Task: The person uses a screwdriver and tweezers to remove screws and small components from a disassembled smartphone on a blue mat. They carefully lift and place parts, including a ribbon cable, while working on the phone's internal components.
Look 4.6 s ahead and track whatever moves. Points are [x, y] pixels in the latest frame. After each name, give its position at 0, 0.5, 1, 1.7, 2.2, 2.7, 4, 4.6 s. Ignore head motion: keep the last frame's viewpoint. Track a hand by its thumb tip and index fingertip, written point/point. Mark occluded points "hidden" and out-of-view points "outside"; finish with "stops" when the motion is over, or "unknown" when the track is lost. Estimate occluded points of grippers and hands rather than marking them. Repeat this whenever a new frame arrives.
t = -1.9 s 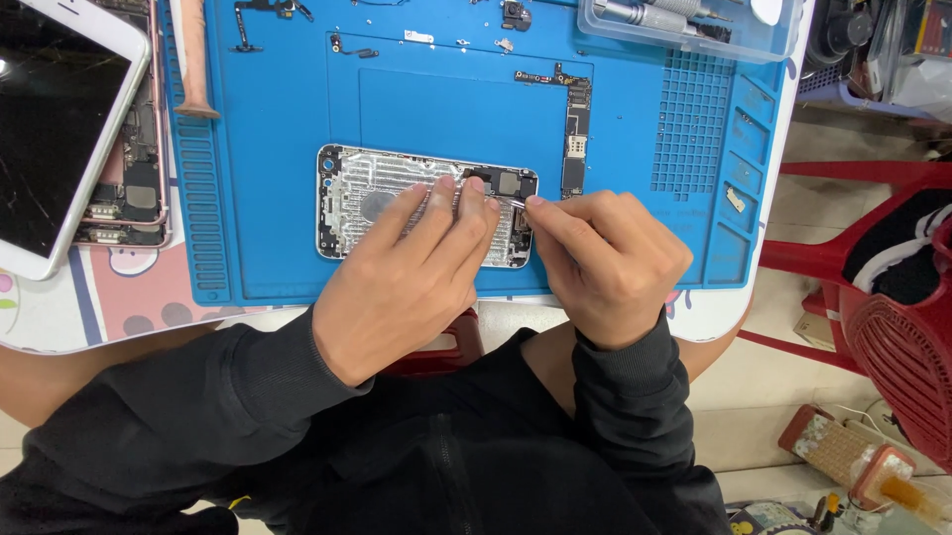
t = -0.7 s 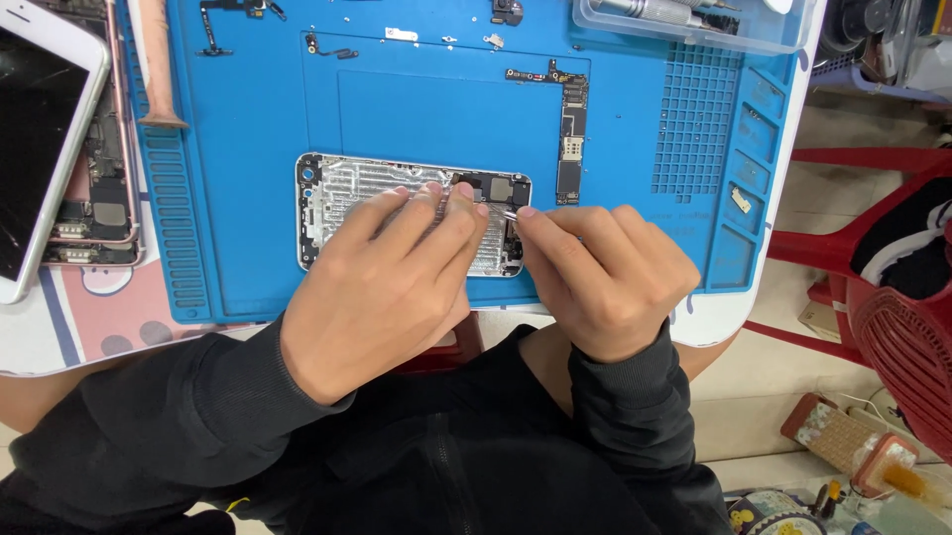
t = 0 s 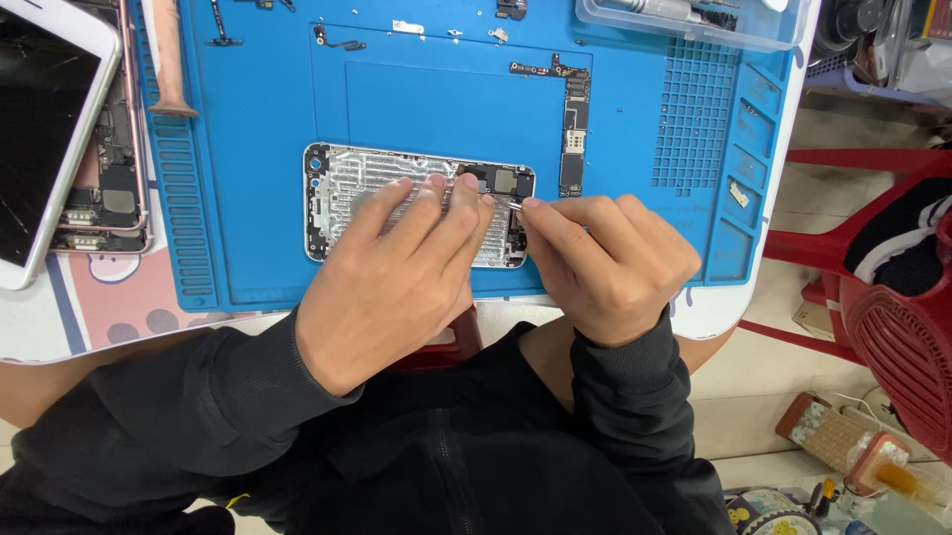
curved metal tweezers: [516, 207] [514, 213] [520, 224] [601, 270] [535, 229] [530, 198] [739, 210] [692, 166]
left hand: [466, 238]/[484, 192] [470, 257]/[483, 202] [469, 262]/[481, 198] [459, 269]/[474, 206] [460, 266]/[468, 202] [454, 263]/[465, 197] [464, 255]/[471, 197] [465, 261]/[479, 194]
right hand: [535, 195]/[527, 206] [528, 194]/[541, 239] [527, 217]/[532, 215] [600, 233]/[641, 198] [506, 193]/[511, 187] [494, 187]/[521, 184] [713, 171]/[708, 186] [658, 141]/[663, 129]

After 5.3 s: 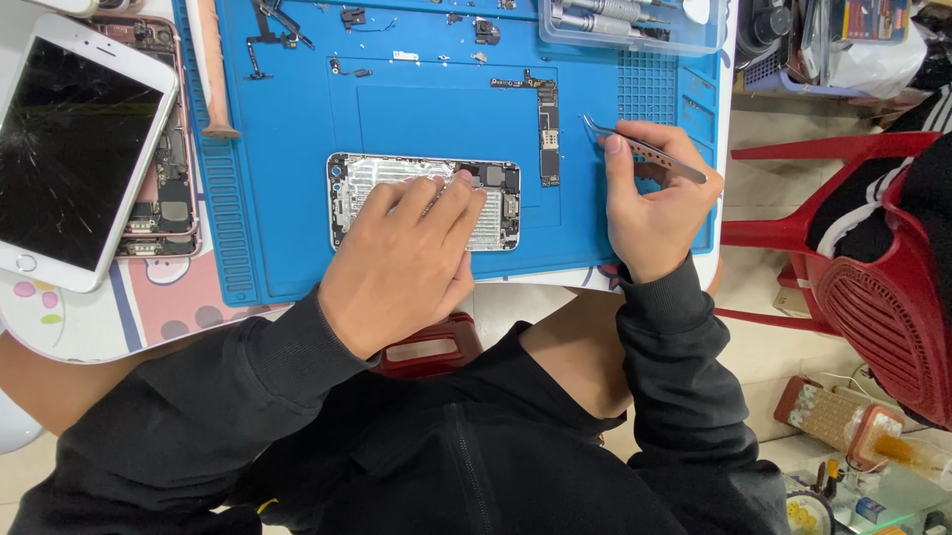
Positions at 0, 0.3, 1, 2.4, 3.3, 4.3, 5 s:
curved metal tweezers: [646, 152] [641, 154] [640, 156] [575, 183] [569, 184] [570, 191] [567, 196]
right hand: [617, 135]/[617, 125] [612, 136]/[613, 126] [614, 140]/[613, 132] [537, 177]/[536, 177] [526, 179]/[526, 181] [525, 185]/[526, 187] [521, 188]/[521, 189]

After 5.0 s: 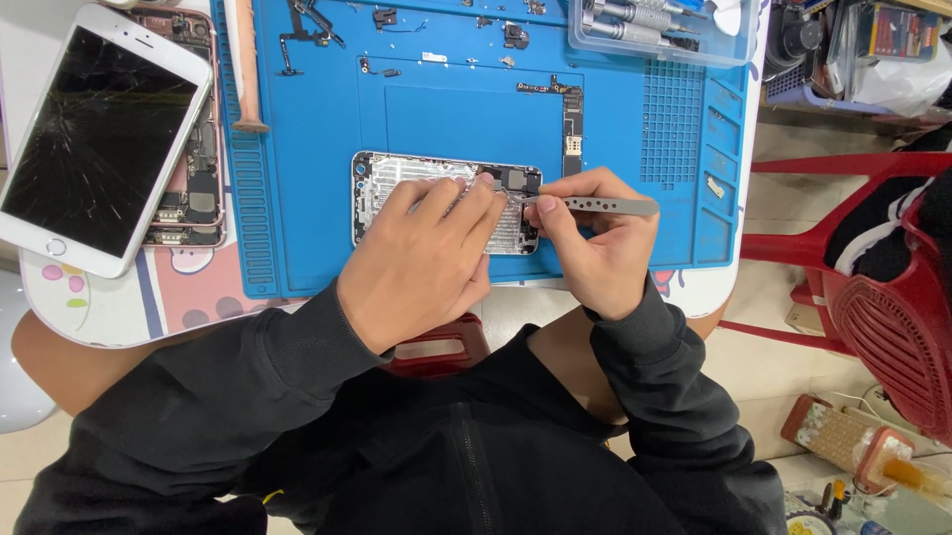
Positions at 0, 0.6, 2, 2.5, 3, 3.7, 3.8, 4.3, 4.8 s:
curved metal tweezers: [589, 204] [638, 213] [597, 168] stops
small blue screwdriver: hidden hidden [769, 390] [851, 377] [861, 371] [591, 159] [571, 144] [541, 161] [535, 159]
left hand: [486, 247]/[496, 195] [485, 245]/[495, 197] [478, 255]/[492, 207] [467, 235]/[475, 191] [465, 229]/[469, 179] [481, 257]/[488, 200] [477, 258]/[491, 199] [483, 253]/[491, 199] [482, 252]/[491, 200]
right hand: [543, 194]/[542, 195] [627, 175]/[628, 186] [782, 395]/[790, 383] [890, 406]/[869, 390] [915, 390]/[881, 377] [545, 159]/[614, 79] [535, 143]/[545, 107] [520, 166]/[543, 157] [517, 156]/[534, 151]

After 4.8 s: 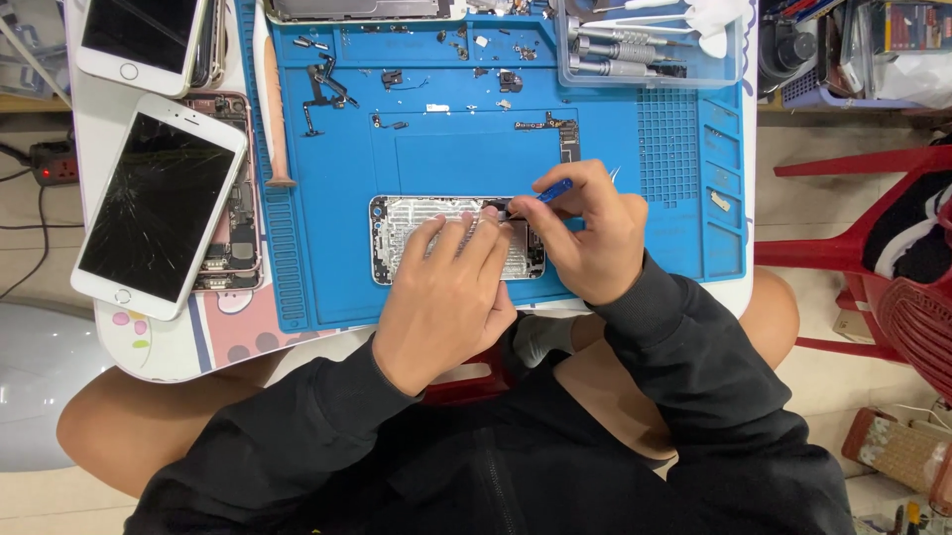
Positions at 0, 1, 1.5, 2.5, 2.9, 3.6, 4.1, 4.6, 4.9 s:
small blue screwdriver: [543, 198] [537, 205] [534, 206] [538, 195] [558, 171] [579, 178] [553, 197] [543, 205] [543, 205]
right hand: [526, 195]/[542, 190] [518, 201]/[535, 195] [516, 204]/[532, 197] [529, 198]/[530, 184] [573, 174]/[543, 166] [574, 179]/[573, 186] [542, 193]/[534, 193] [533, 203]/[529, 206] [534, 202]/[530, 202]

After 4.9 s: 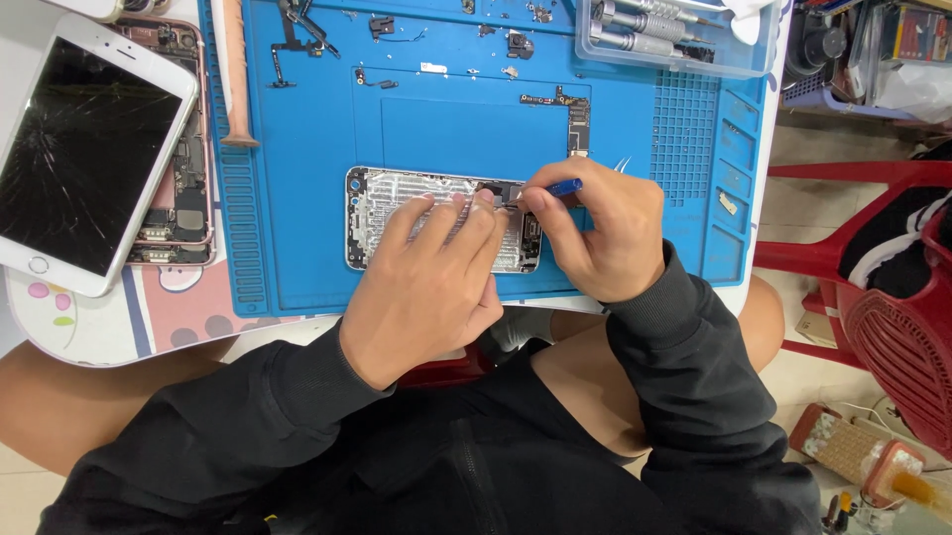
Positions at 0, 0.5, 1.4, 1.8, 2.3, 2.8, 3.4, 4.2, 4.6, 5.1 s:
small blue screwdriver: [544, 193] [543, 193] [548, 193] [539, 181] hidden hidden hidden [528, 184] [518, 193] [531, 181]
left hand: [488, 267]/[495, 207] [490, 268]/[494, 204] [504, 270]/[506, 216] [489, 268]/[500, 210] [487, 250]/[503, 200] [470, 234]/[489, 193] [471, 240]/[479, 190] [488, 266]/[497, 213] stops
right hand: [536, 189]/[529, 188] [533, 192]/[526, 191] [525, 201]/[517, 191] [517, 192]/[506, 137] [523, 175]/[526, 132] [497, 164]/[502, 122] [516, 180]/[533, 153] [528, 183]/[518, 164] [520, 180]/[514, 165] [534, 179]/[518, 153]

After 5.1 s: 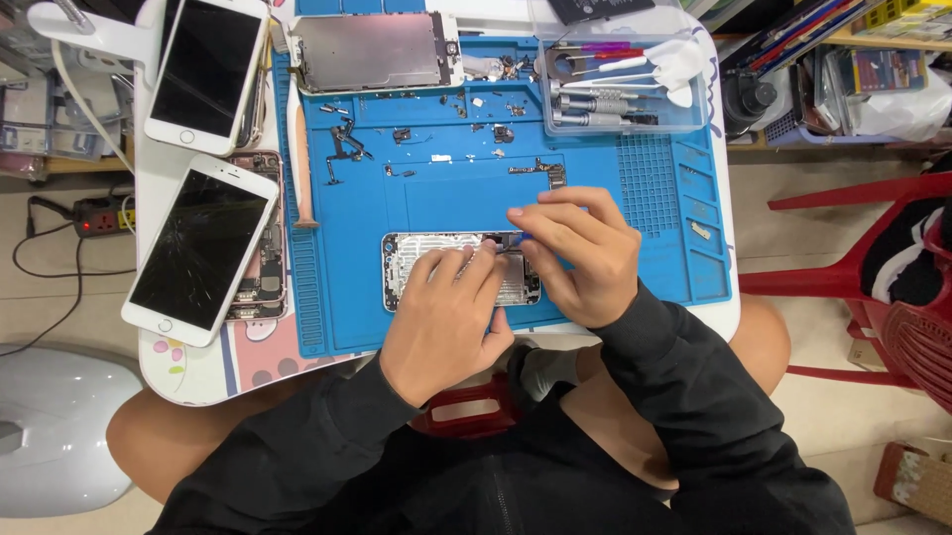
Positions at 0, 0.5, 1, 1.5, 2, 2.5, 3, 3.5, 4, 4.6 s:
small blue screwdriver: [521, 236] [510, 244] [507, 241] [512, 243] [510, 244] [586, 217] hidden hidden hidden hidden
left hand: [500, 313]/[504, 266] [500, 312]/[502, 268] [499, 311]/[501, 268] [501, 312]/[502, 267] [501, 312]/[502, 269] [504, 311]/[506, 267] [486, 281]/[488, 271] [482, 261]/[479, 265] stops
right hand: [524, 235]/[508, 217] [520, 239]/[502, 227] [518, 234]/[498, 224] [520, 235]/[508, 223] [516, 238]/[505, 225] [587, 218]/[594, 169] [515, 248]/[506, 249] [515, 251]/[509, 251] stops

